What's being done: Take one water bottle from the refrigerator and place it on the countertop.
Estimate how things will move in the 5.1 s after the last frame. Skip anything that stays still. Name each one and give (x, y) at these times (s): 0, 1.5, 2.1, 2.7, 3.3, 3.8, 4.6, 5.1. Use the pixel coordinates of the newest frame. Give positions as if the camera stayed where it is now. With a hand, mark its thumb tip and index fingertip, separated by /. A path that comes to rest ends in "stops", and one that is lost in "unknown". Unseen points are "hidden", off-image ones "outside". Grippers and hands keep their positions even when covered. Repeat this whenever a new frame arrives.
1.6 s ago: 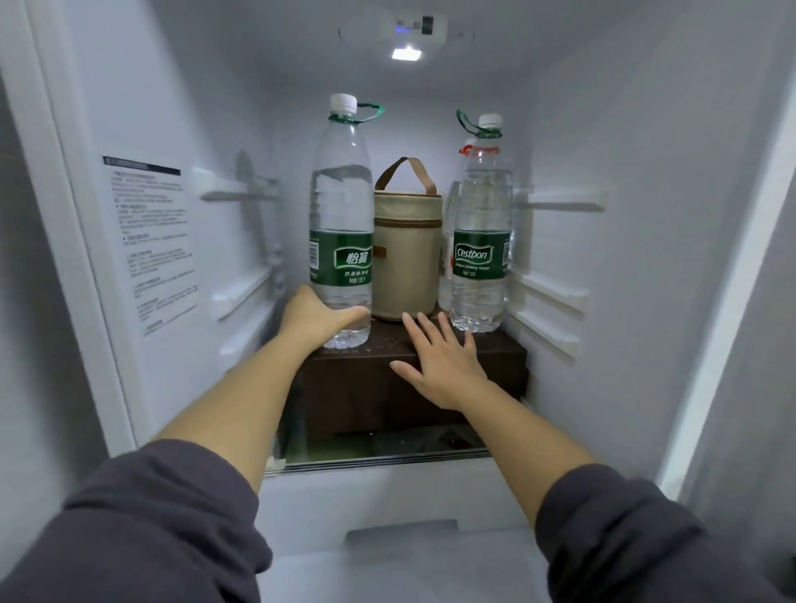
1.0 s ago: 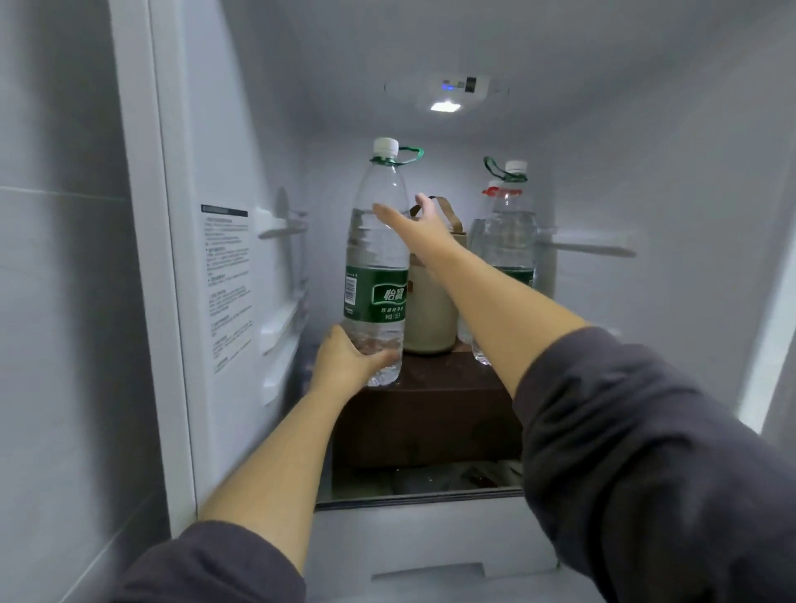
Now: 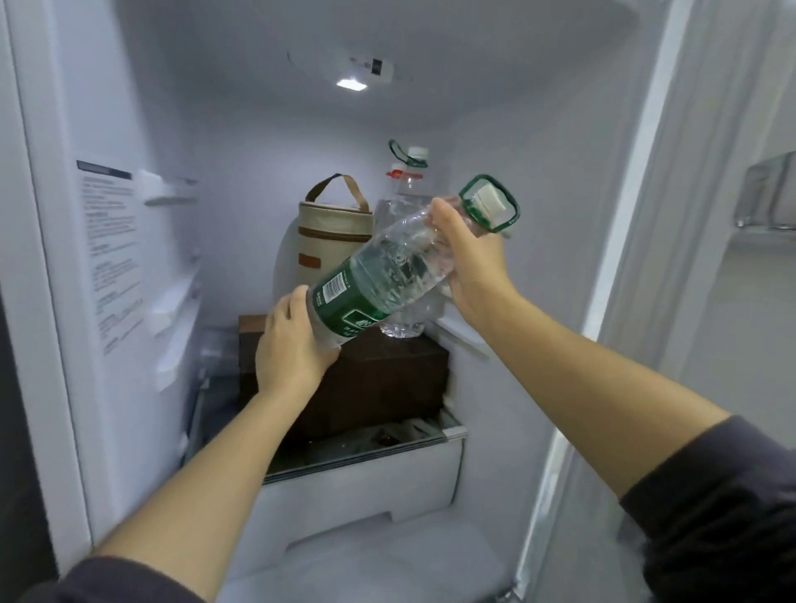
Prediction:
large green-label water bottle: (392, 270) outside hidden hidden hidden hidden hidden hidden

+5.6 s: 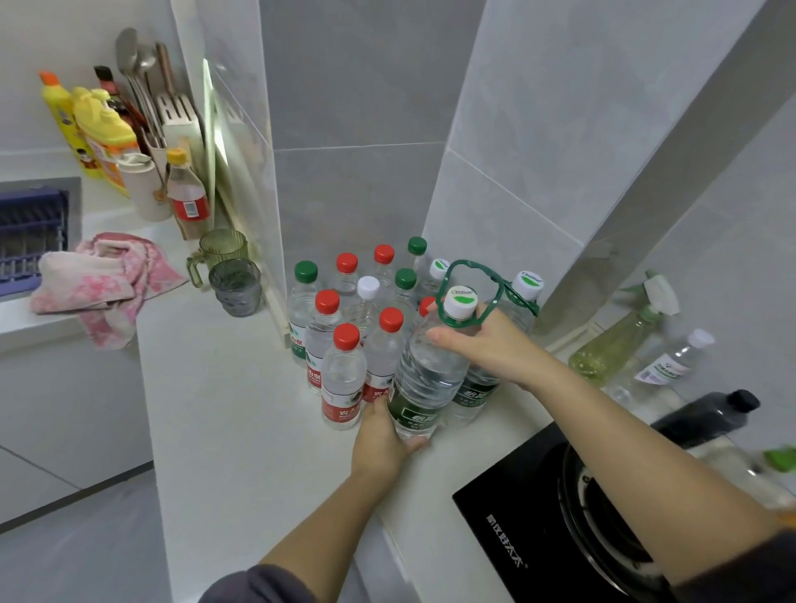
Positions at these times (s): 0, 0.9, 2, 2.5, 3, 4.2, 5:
large green-label water bottle: (429, 372) (419, 368) (415, 359) (415, 359) (415, 359) hidden hidden
left hand: (434, 439)/(394, 399) (421, 433)/(382, 399) (409, 456)/(366, 418) outside unknown
right hand: (427, 332)/(424, 312) (473, 400)/(484, 380) (467, 433)/(474, 387) (313, 596)/(309, 501) unknown

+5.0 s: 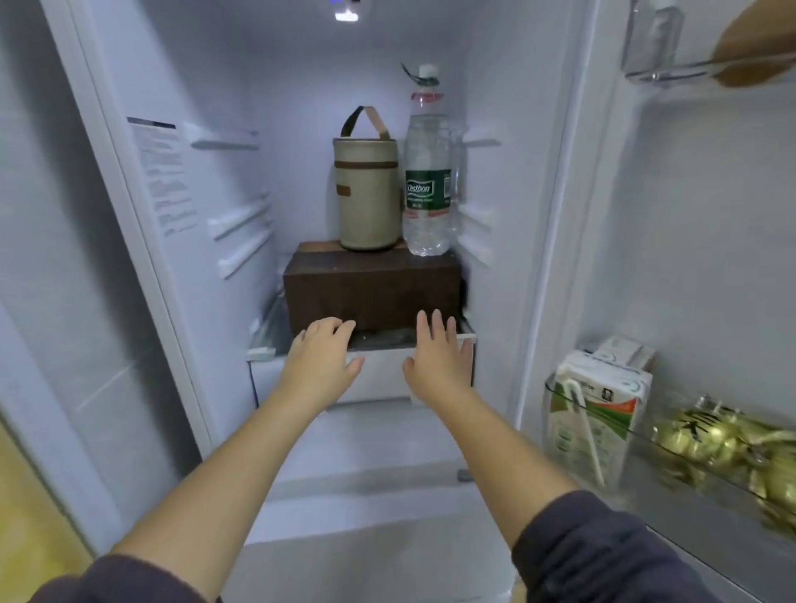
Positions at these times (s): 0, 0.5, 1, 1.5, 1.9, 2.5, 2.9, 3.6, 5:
large green-label water bottle: (428, 168) (428, 168) (431, 168) (432, 172) (430, 172) (431, 173) (430, 172) (461, 179) hidden
left hand: (360, 352)/(349, 318) (373, 246)/(362, 238) (365, 245)/(355, 246) (365, 244)/(357, 243) (365, 245)/(360, 238) (429, 257)/(415, 233) (427, 258)/(415, 234) (447, 258)/(432, 233) unknown
right hand: (412, 354)/(426, 309) (423, 291)/(428, 247) (406, 204)/(448, 175) (403, 191)/(445, 169) (400, 195)/(442, 172) (397, 166)/(445, 143) (393, 95)/(427, 90) (439, 99)/(447, 98) unknown

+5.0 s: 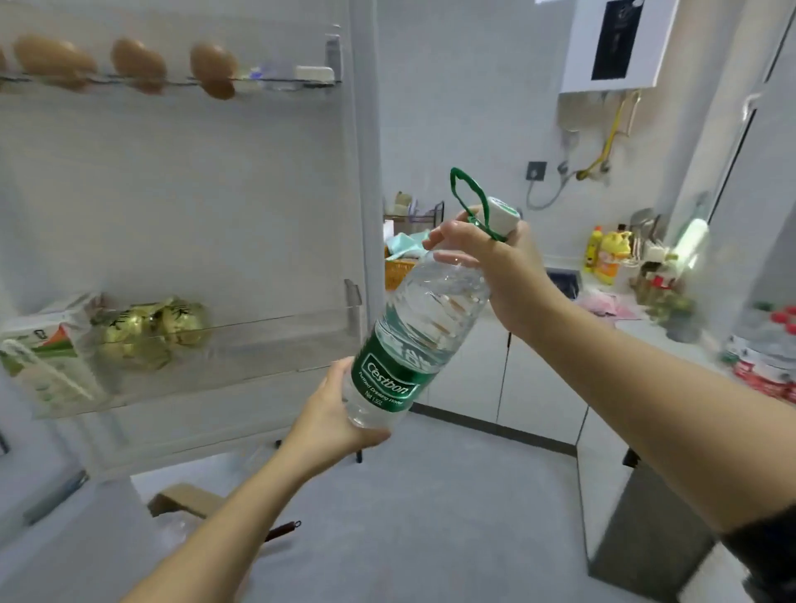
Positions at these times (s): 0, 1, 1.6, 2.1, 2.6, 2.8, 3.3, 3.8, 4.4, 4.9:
large green-label water bottle: (423, 323) (717, 352) outside outside outside outside outside stops
left hand: (392, 427)/(371, 359) (662, 427)/(649, 372) (762, 432)/(737, 384) (758, 400)/(744, 366) outside/(777, 397) outside/(778, 396) outside/(776, 400) outside/(776, 399) outside/(783, 397) (778, 399)/(749, 364)
right hand: (439, 231)/(440, 233) (762, 282)/(759, 286) outside outside outside outside outside outside outside outside

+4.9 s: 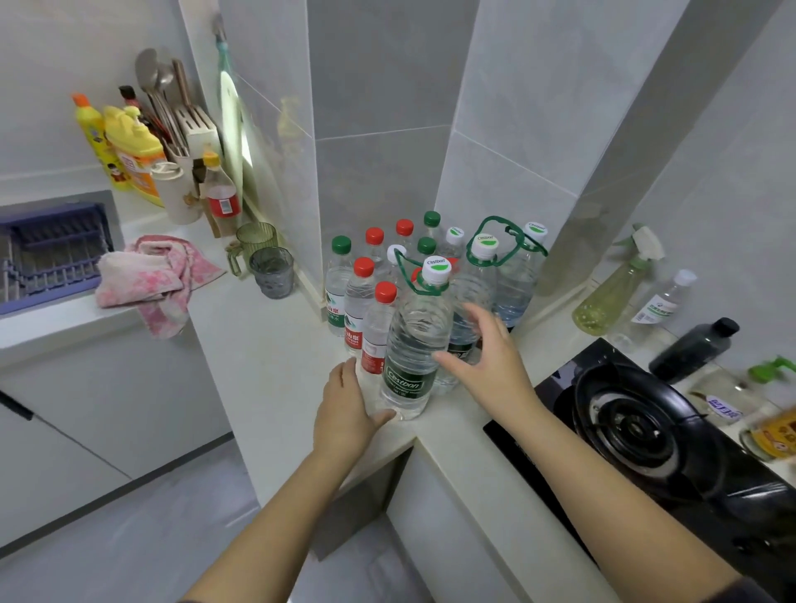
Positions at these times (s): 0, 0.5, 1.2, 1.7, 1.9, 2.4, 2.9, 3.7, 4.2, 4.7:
left hand: (394, 410)/(350, 358) (378, 592)/(297, 531) unknown
right hand: (433, 354)/(462, 302) (444, 525)/(453, 435) outside unknown

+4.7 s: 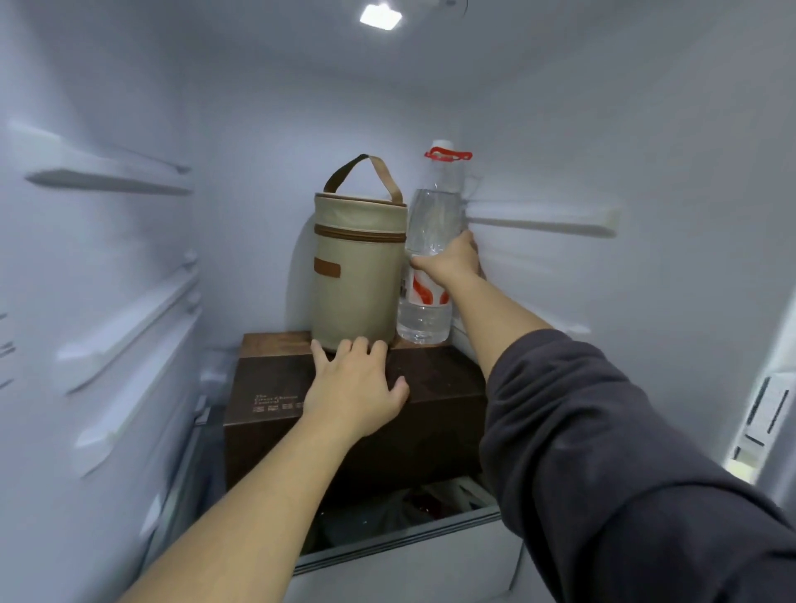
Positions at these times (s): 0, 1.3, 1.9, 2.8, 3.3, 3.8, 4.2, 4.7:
large red-label Wahaha water bottle: (433, 249) (462, 258) (475, 275) (490, 274) (436, 276) (471, 373) (455, 589) outside
left hand: (404, 372)/(386, 346) (402, 372)/(382, 350) (401, 373)/(381, 354) (516, 376)/(459, 309) (421, 381)/(398, 288) (463, 578)/(407, 416) outside outside
right hand: (408, 256)/(460, 232) (452, 173)/(488, 156) (459, 147)/(470, 150) (493, 147)/(492, 152) (486, 147)/(485, 147) (536, 226)/(542, 231) (496, 482)/(496, 489) (482, 531)/(473, 470)

